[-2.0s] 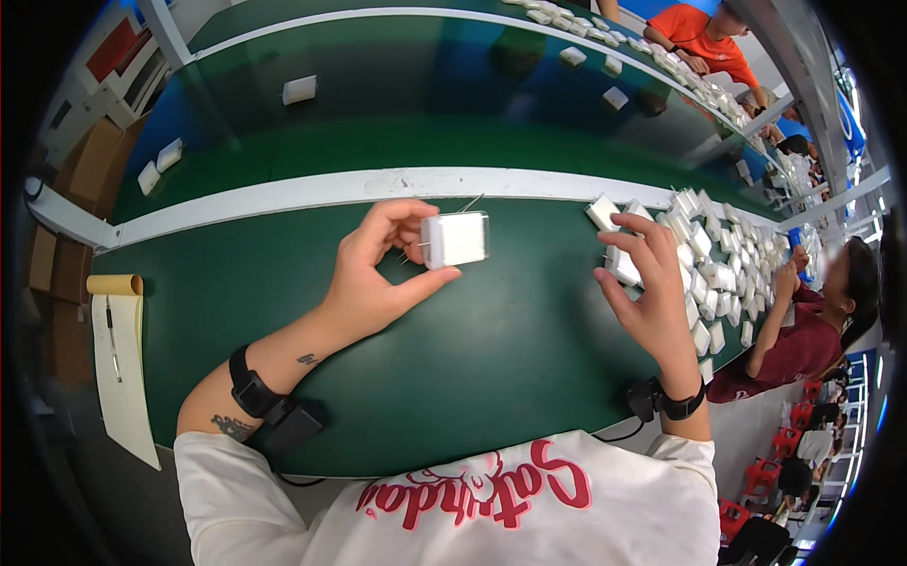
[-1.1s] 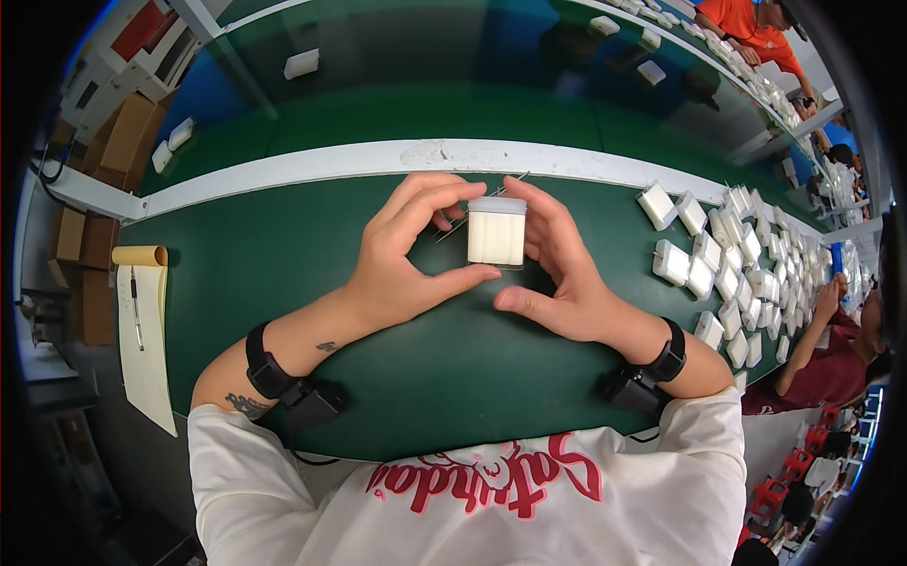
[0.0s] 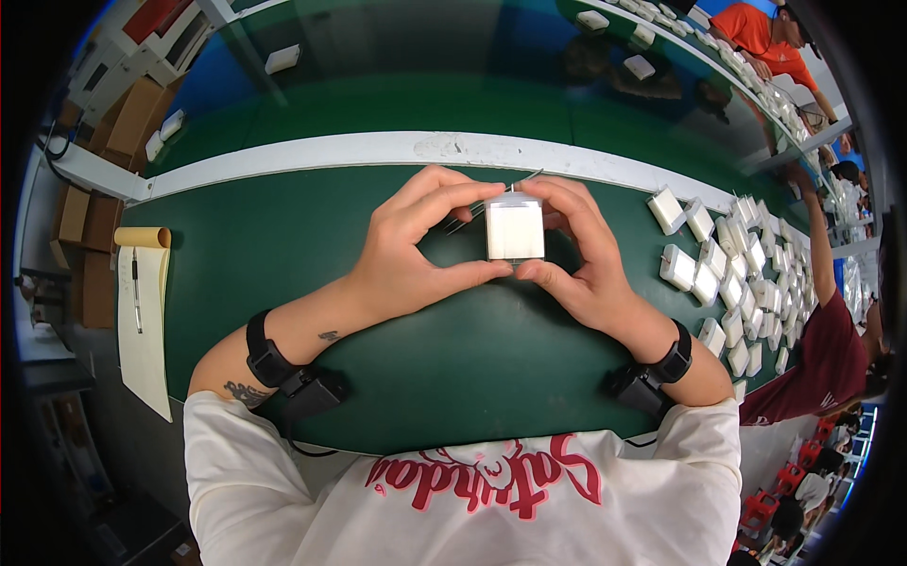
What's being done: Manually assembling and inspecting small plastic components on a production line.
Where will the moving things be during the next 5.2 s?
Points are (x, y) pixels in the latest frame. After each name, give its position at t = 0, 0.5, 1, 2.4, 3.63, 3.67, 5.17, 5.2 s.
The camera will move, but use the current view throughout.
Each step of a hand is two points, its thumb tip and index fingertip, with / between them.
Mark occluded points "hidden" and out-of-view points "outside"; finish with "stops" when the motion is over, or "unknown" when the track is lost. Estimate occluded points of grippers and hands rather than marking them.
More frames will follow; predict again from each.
white plastic cartridge: (514, 228) (512, 232) (522, 227) (311, 66) stops
white plastic cartridge: (639, 67) (639, 67) (639, 67) (548, 37) hidden hidden (710, 246) (716, 255)
white plastic cartridge: hidden hidden hidden hidden (651, 74) (634, 57) (714, 286) (720, 291)
left hand: (493, 265)/(504, 192) (499, 277)/(507, 186) (501, 267)/(506, 182) (493, 239)/(505, 213) (498, 251)/(505, 188) (498, 250)/(508, 190) (495, 287)/(512, 217) (497, 289)/(514, 220)
right hand: (512, 272)/(525, 183) (517, 263)/(531, 171) (508, 271)/(536, 190) (547, 60)/(573, 44) (653, 98)/(630, 68) (635, 71)/(613, 46) (704, 290)/(713, 249) (711, 292)/(724, 251)

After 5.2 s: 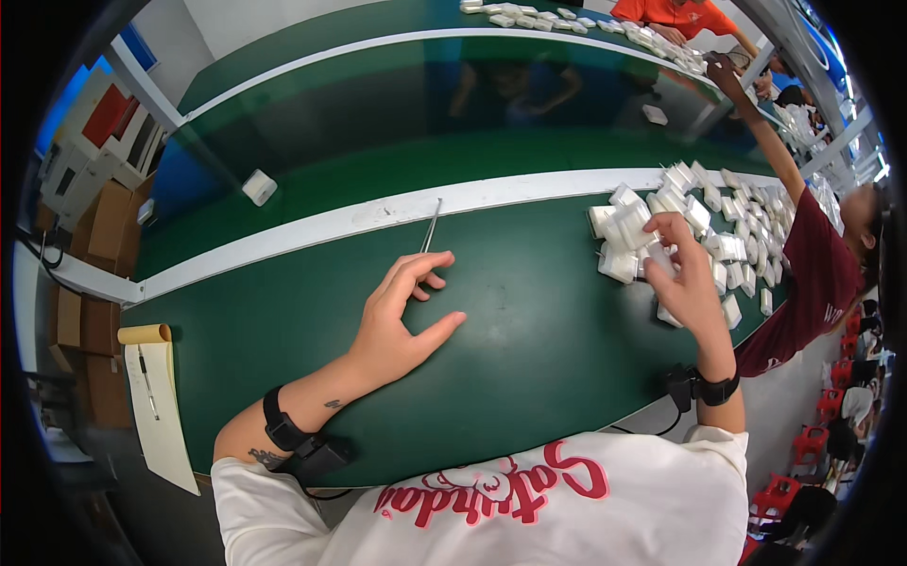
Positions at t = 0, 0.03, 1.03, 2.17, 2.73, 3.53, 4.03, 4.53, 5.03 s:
white plastic cartridge: (658, 260) (665, 263) (453, 285) (450, 289) (450, 290) (449, 295) (450, 302) (443, 300) (445, 294)
left hand: (452, 319)/(447, 257) (454, 320)/(449, 259) (450, 338)/(440, 270) (462, 328)/(447, 271) (464, 339)/(447, 261) (469, 340)/(448, 270) (472, 351)/(454, 279) (463, 333)/(453, 266) (463, 338)/(445, 268)
right hand: (649, 267)/(646, 228) (657, 266)/(658, 225) (465, 338)/(455, 261) (472, 332)/(461, 259) (471, 340)/(458, 254) (471, 357)/(474, 264) (481, 368)/(476, 270) (478, 362)/(468, 258) (465, 333)/(454, 255)

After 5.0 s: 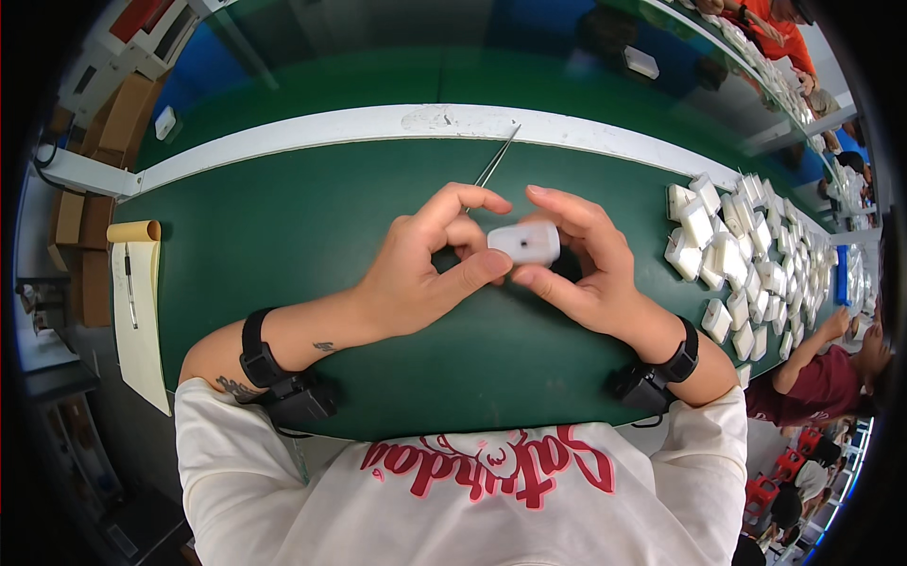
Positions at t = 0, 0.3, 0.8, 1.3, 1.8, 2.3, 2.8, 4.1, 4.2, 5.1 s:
white plastic cartridge: (523, 243) (526, 254) (501, 200) (372, 47) stops
white plastic cartridge: (641, 62) (641, 62) (641, 62) (592, 35) (542, 164) (565, 233) (557, 241) (548, 237) (548, 243) outside
left hand: (506, 293)/(502, 203) (515, 308)/(512, 207) (493, 271)/(475, 178) (484, 224)/(489, 187) (497, 249)/(484, 158) (505, 280)/(511, 193) (503, 281)/(503, 201) (499, 278)/(500, 183) (503, 285)/(503, 190) (459, 231)/(470, 177)
right hand: (510, 288)/(524, 190) (518, 289)/(536, 205) (509, 299)/(532, 194) (585, 78)/(582, 44) (580, 138)/(542, 129) (519, 290)/(533, 186) (516, 289)/(529, 196) (514, 274)/(534, 179) (513, 278)/(527, 191) (505, 260)/(499, 246)

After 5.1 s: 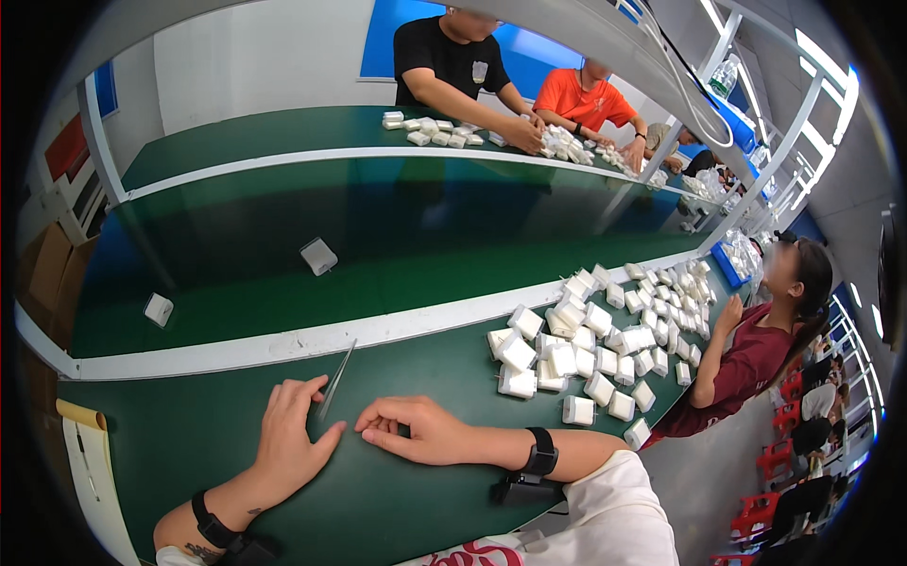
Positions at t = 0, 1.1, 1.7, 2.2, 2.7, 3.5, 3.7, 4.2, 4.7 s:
metal tweezers: (335, 382) (365, 409) (342, 408) (352, 410) (347, 415) (347, 417) (347, 414) (347, 411) (348, 420)
left hand: (333, 421)/(326, 381) (339, 430)/(336, 420) (330, 416)/(326, 419) (331, 416)/(330, 417) (339, 426)/(336, 408) (342, 424)/(337, 418) (340, 420)/(336, 414) (335, 416)/(331, 415) (341, 424)/(340, 417)
right hand: (369, 435)/(363, 426) (366, 438)/(361, 431) (370, 422)/(361, 411) (368, 413)/(361, 396) (370, 415)/(366, 406) (369, 421)/(363, 409) (369, 418)/(365, 409) (369, 416)/(366, 407) (366, 431)/(362, 417)

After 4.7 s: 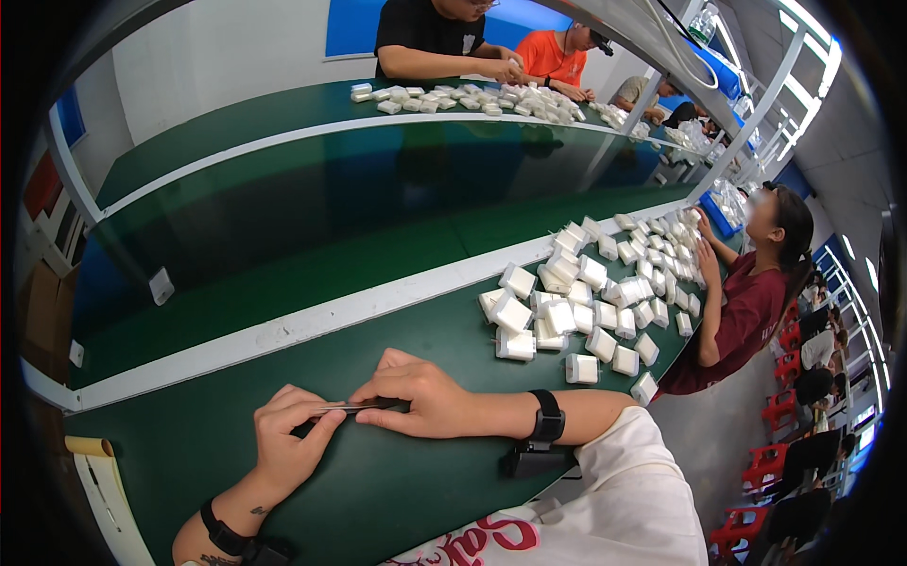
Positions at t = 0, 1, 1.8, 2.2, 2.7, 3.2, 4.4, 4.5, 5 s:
metal tweezers: (344, 406) (344, 416) (380, 394) (380, 388) (386, 384) (389, 381) (380, 379) stops
left hand: (339, 411)/(336, 404) (334, 415)/(338, 418) (365, 403)/(359, 406) (366, 401)/(363, 401) (368, 401)/(369, 402) (370, 403)/(376, 403) stops
right hand: (364, 416)/(358, 401) (365, 426)/(359, 417) (391, 398)/(382, 392) (392, 394)/(385, 381) (396, 382)/(397, 375) (404, 380)/(396, 370) (396, 378)/(387, 364) (396, 378)/(387, 364) (397, 383)/(384, 374)

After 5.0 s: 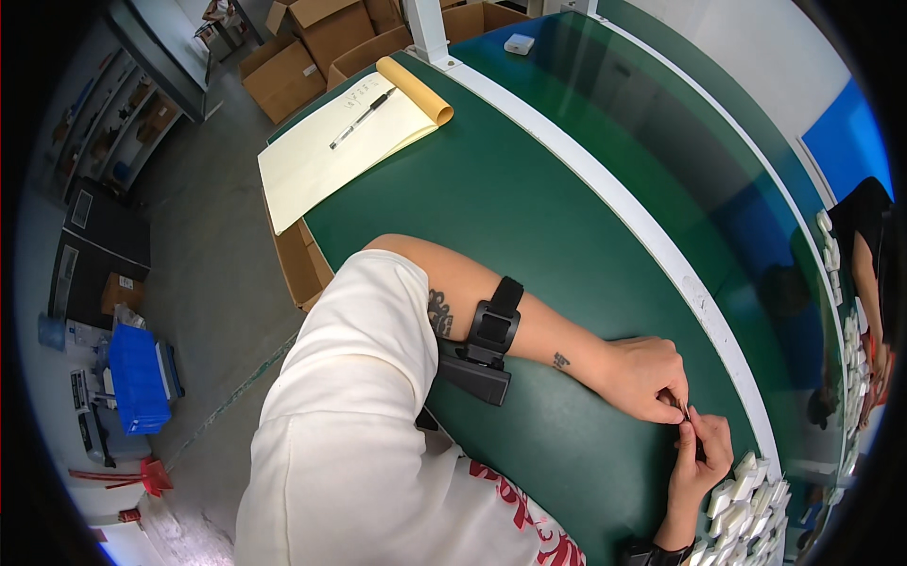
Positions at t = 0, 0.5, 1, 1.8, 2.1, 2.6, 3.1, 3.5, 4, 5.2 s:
metal tweezers: (685, 410) (686, 404) (683, 415) (685, 414) (685, 416) (682, 413) (673, 414) (670, 407) (662, 404) (659, 402)
left hand: (671, 418)/(668, 413) (668, 416)/(672, 410) (662, 424)/(668, 420) (680, 411)/(652, 419) (679, 418)/(669, 424) (669, 421)/(677, 422) (654, 425)/(666, 414) (644, 420)/(666, 409) stops

